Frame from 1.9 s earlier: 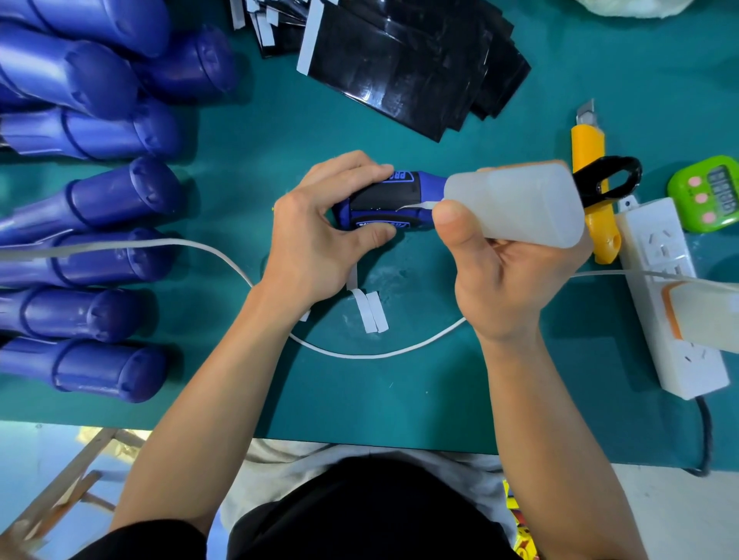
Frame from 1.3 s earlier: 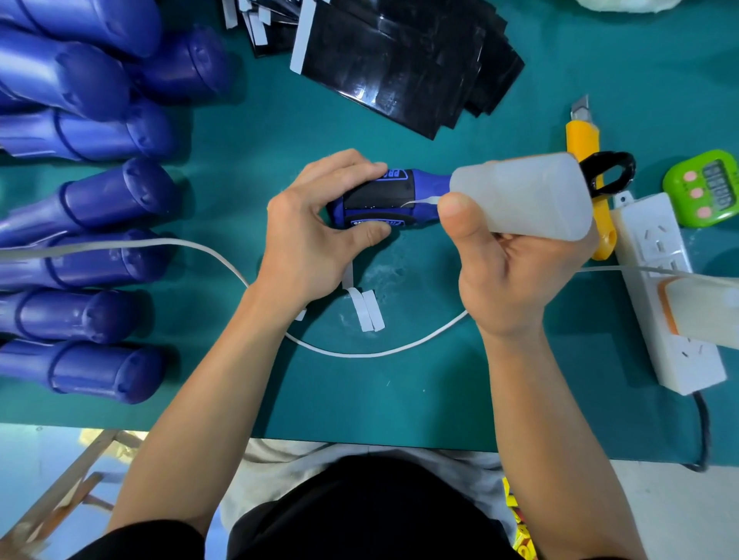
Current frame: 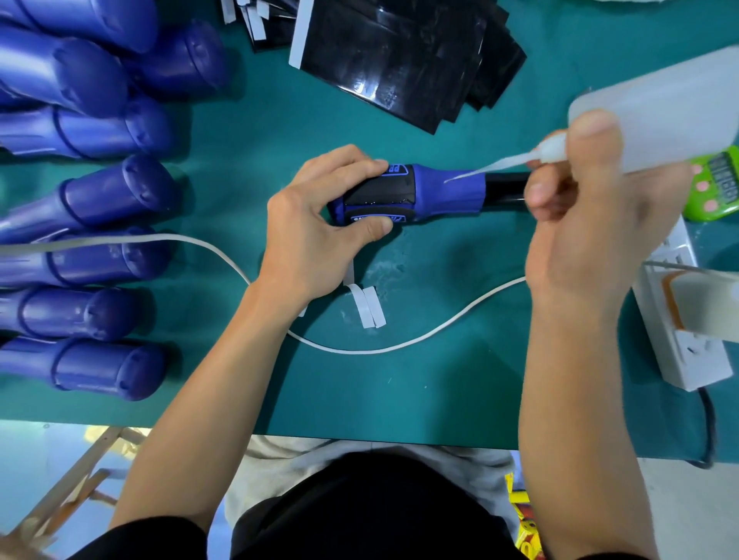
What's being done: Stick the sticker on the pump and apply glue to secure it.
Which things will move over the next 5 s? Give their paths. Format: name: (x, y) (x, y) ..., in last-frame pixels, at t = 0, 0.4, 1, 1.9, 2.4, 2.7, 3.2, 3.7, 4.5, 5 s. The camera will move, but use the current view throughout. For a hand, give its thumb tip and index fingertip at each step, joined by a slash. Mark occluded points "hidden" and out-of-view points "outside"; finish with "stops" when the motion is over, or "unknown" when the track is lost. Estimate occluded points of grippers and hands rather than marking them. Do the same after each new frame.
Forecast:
blue and black pump: (468, 192) (468, 191) (467, 192) (468, 195) (468, 195) (468, 196) (447, 196) (449, 197) (450, 200) (455, 198)
translucent white glue bottle: (647, 119) hidden hidden (499, 44) (541, 41) (543, 50) (547, 71) stops

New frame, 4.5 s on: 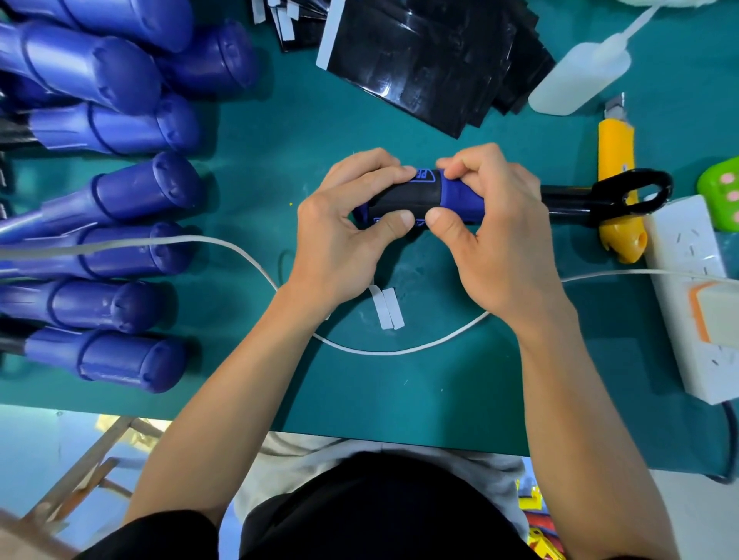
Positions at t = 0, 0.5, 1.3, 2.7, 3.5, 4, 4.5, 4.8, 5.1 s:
blue and black pump: (476, 203) (481, 201) (484, 194) (483, 212) (484, 213) (484, 191) (482, 188) (488, 196) (484, 202)
right hand: (437, 211)/(452, 182) (460, 204)/(443, 175) (442, 189)/(442, 184) (432, 222)/(447, 203) (437, 220)/(448, 198) (438, 195)/(443, 191) (438, 196)/(443, 185) (443, 192)/(440, 184) (421, 229)/(443, 184)

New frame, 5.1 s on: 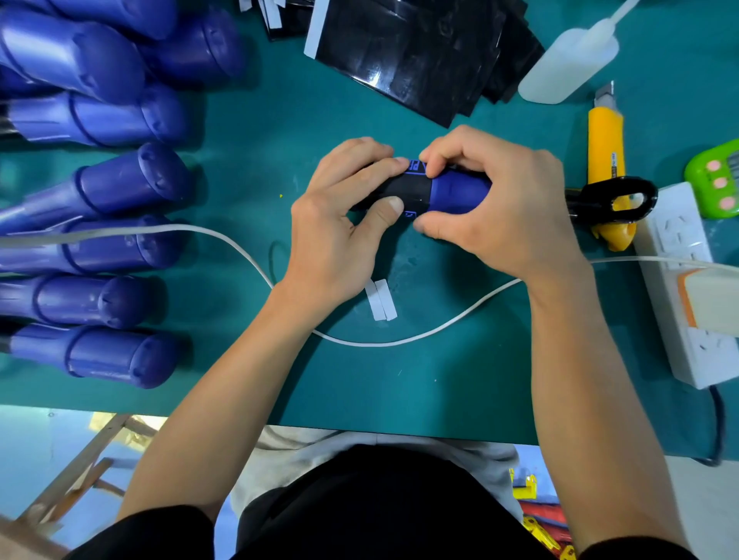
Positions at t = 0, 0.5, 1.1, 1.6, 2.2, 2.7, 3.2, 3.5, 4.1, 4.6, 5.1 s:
left hand: (385, 205)/(393, 170) (387, 203)/(394, 172) (386, 208)/(392, 171) (379, 200)/(393, 159) (359, 216)/(394, 162) (391, 204)/(392, 163) (410, 213)/(404, 163) (414, 212)/(406, 170) (407, 209)/(410, 168) (415, 205)/(410, 168) (410, 221)/(398, 144)
right hand: (412, 219)/(433, 174) (413, 204)/(436, 175) (426, 196)/(435, 176) (427, 196)/(435, 175) (428, 193)/(435, 172) (455, 186)/(432, 173) (434, 185)/(429, 172) (433, 189)/(428, 178) (436, 185)/(428, 177) (444, 184)/(430, 179) (443, 181)/(430, 177)

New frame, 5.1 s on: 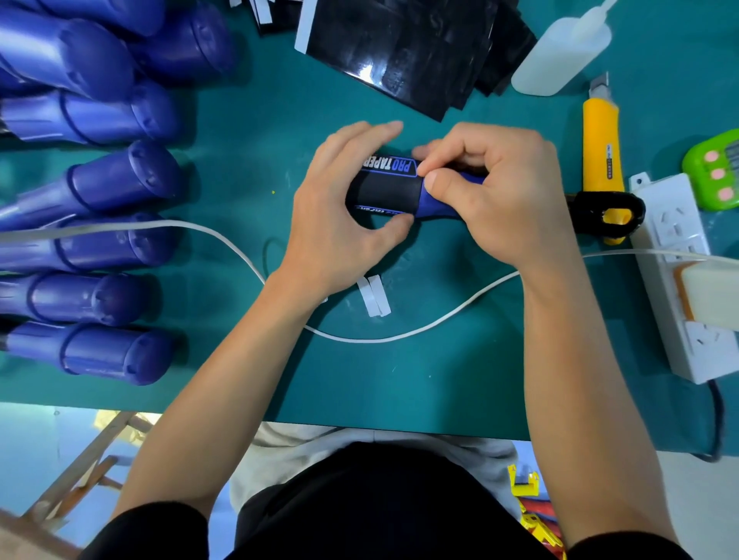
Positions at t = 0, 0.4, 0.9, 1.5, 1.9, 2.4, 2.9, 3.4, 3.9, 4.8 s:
blue and black pump: (471, 180) (462, 185) (436, 215) (416, 241) (420, 242) (417, 241) (421, 240) (422, 241) (409, 246) (418, 246)
left hand: (402, 216)/(389, 138) (413, 189)/(372, 203) (372, 184)/(371, 175) (379, 199)/(378, 185) (388, 184)/(385, 186) (380, 187)/(381, 191) (389, 187)/(395, 195) (406, 178)/(371, 148) (403, 183)/(387, 148) (424, 188)/(397, 154)
right hand: (435, 175)/(421, 171) (442, 156)/(419, 144) (421, 221)/(424, 130) (430, 243)/(417, 189) (443, 223)/(425, 200) (445, 209)/(417, 199) (442, 200)/(432, 179) (427, 173)/(446, 178) (421, 183)/(448, 190) (446, 164)/(453, 185)

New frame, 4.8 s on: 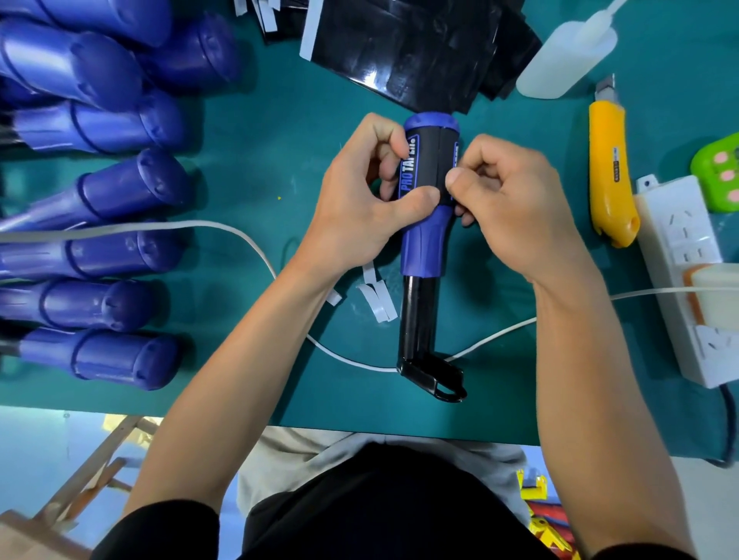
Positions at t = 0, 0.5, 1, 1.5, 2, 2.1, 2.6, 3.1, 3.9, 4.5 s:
blue and black pump: (424, 251) (414, 250) (416, 252) (427, 258) (421, 229) (418, 230) (451, 166) (440, 177) stops
left hand: (429, 192)/(402, 160) (411, 165)/(388, 163) (420, 183)/(391, 168) (412, 174)/(390, 175) (385, 164)/(367, 115) (368, 159)/(348, 104) (368, 196)/(373, 135) (378, 185)/(379, 142) (375, 173)/(380, 143) (380, 197)/(395, 144)
right hand: (451, 168)/(459, 189) (432, 191)/(457, 193) (436, 193)/(459, 196) (396, 237)/(450, 188) (398, 239)/(436, 172) (391, 266)/(423, 220) (491, 185)/(457, 158) (464, 187)/(427, 139) (467, 183)/(429, 147) (467, 181)/(431, 151)

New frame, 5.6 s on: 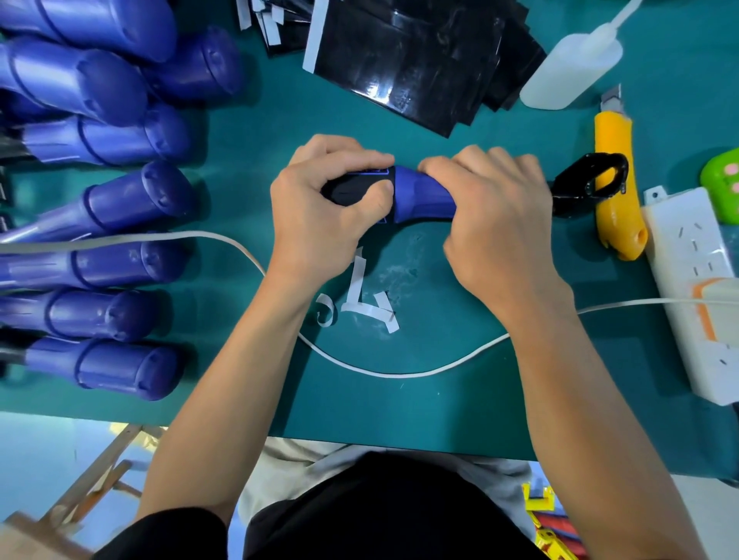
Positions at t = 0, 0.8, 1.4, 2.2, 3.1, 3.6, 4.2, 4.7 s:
blue and black pump: (442, 196) (434, 193) (434, 190) (427, 185) (428, 188) (417, 190) (417, 195) (445, 193)
left hand: (380, 188)/(390, 160) (377, 192)/(356, 114) (366, 185)/(370, 139) (360, 177)/(367, 147) (364, 187)/(370, 160) (353, 170)/(367, 162) (383, 209)/(379, 172) (350, 178)/(370, 157)
right hand: (473, 209)/(438, 173) (401, 172)/(403, 166) (395, 181)/(406, 165) (384, 177)/(407, 166) (384, 177)/(404, 165) (424, 144)/(415, 173) (429, 155)/(406, 147) (448, 208)/(427, 161)

